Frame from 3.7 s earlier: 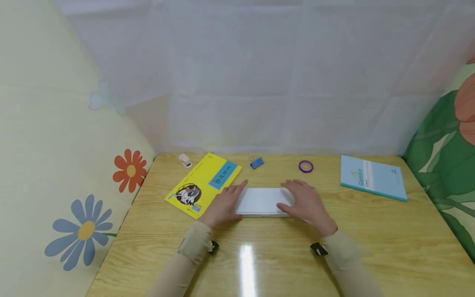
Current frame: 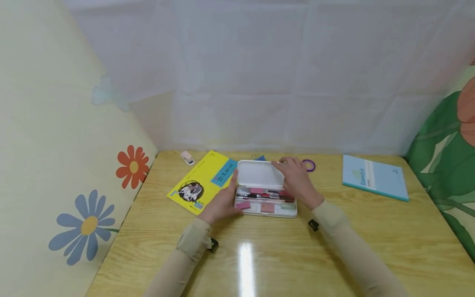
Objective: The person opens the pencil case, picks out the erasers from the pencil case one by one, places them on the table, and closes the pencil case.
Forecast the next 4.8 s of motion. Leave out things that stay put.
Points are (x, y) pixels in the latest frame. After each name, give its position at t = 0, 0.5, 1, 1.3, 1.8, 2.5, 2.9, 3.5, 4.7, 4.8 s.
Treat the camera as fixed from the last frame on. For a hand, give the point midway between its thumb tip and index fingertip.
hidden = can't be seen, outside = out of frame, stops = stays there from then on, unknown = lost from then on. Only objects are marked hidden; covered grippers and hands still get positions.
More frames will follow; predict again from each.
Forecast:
pink eraser: (257, 191) (257, 191) (257, 191) (257, 191) (257, 191) (256, 191) (268, 184) (308, 183) (321, 189) (321, 189)
right hand: (264, 168) (266, 169) (265, 167) (256, 174) (245, 191) (245, 192) (256, 186) (294, 184) (306, 189) (304, 188)

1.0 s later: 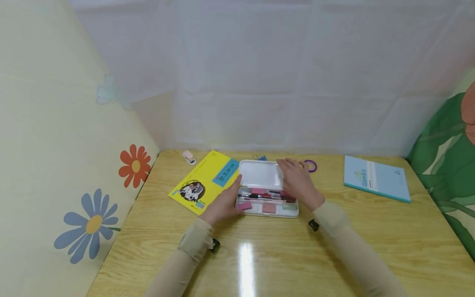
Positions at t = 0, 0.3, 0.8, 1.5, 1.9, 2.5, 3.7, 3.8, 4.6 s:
pink eraser: (258, 191) (258, 191) (258, 191) (257, 191) (269, 184) (309, 184) (323, 190) (323, 189) hidden
right hand: (267, 167) (257, 174) (246, 191) (246, 192) (257, 186) (295, 184) (307, 190) (305, 189) (275, 193)

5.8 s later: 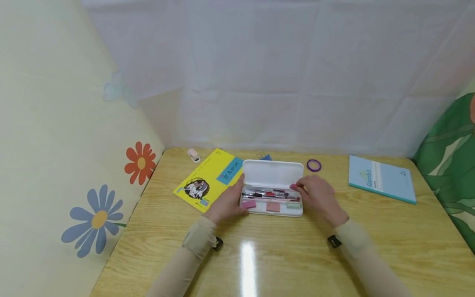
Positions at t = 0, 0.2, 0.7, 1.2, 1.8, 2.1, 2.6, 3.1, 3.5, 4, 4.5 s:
dark pink eraser: (295, 187) (307, 187) (341, 190) (351, 194) stops
magenta-pink eraser: (249, 205) (249, 205) (249, 205) (249, 205) (249, 205) (249, 205) (249, 205) (249, 205) (249, 205) (249, 204) (268, 196)
right hand: (279, 188) (290, 186) (324, 187) (334, 190) (332, 189) (329, 187) (286, 185) (247, 202) (238, 202) (236, 203) (254, 197)

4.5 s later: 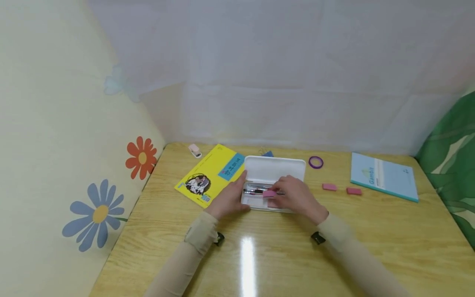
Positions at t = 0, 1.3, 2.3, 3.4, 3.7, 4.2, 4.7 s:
magenta-pink eraser: (269, 193) (331, 198) stops
right hand: (256, 194) (314, 196) (314, 196) (246, 201) (247, 202) (242, 201) (241, 201)

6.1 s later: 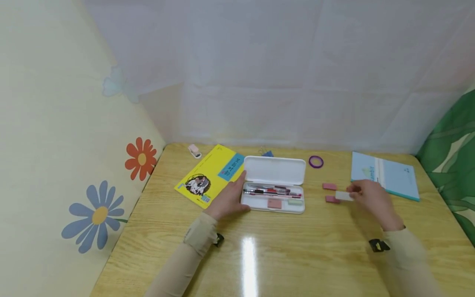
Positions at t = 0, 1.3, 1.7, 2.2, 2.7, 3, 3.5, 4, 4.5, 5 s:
white eraser: (344, 196) (358, 202) stops
salmon-pink eraser: (275, 204) (275, 204) (275, 204) (275, 204) (275, 204) (272, 203) (272, 204) (291, 200) (329, 200) (337, 213)
right hand: (331, 194) (343, 197) (310, 189) (265, 202) (255, 203) (254, 202) (253, 203) (271, 199) (308, 198) (318, 210)

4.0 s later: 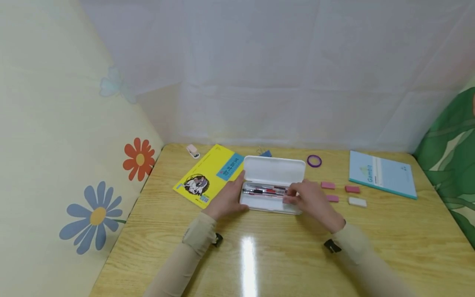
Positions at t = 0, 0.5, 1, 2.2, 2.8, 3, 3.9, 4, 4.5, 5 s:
salmon-pink eraser: (289, 200) (327, 199) (336, 212) (333, 213) hidden hidden (337, 213) stops
right hand: (270, 199) (306, 197) (317, 209) (315, 211) (294, 199) (284, 200) (278, 202) stops

